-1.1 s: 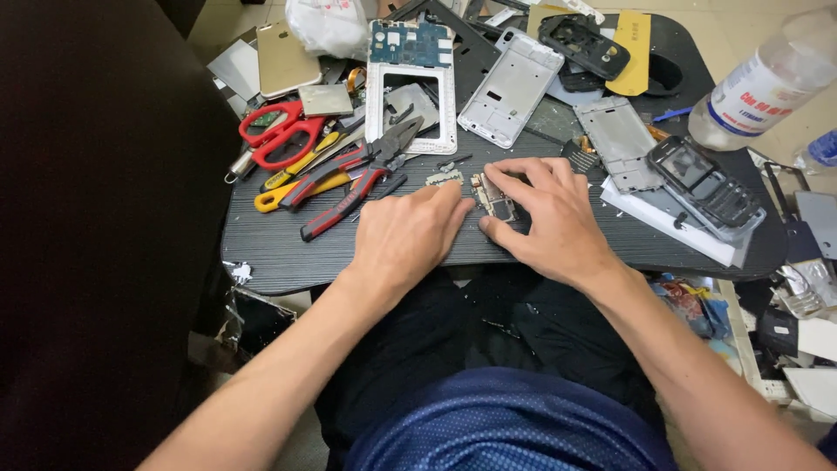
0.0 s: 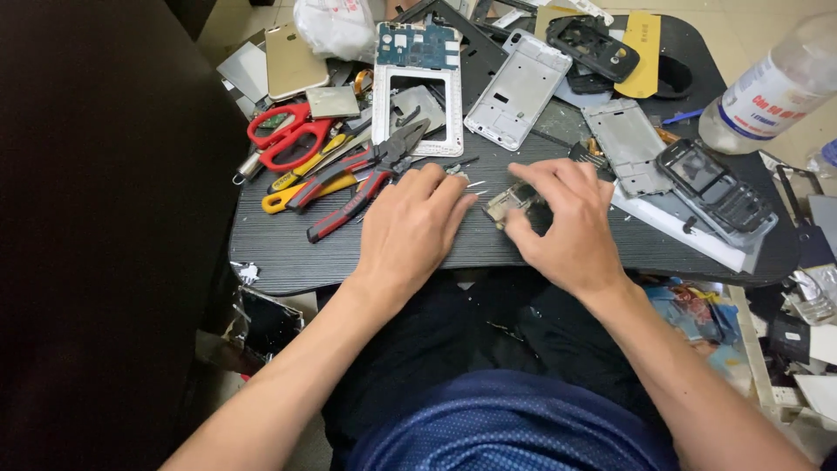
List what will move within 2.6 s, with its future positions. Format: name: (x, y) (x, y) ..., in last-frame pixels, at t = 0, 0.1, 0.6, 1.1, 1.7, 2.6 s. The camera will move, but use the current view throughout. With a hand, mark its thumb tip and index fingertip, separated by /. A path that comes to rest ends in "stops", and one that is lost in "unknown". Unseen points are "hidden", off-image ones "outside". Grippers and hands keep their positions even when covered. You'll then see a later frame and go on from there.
right hand: (515, 214)/(510, 171) (495, 224)/(500, 181) (488, 217)/(520, 177) (484, 227)/(499, 184) (498, 229)/(500, 193) (494, 223)/(503, 188)

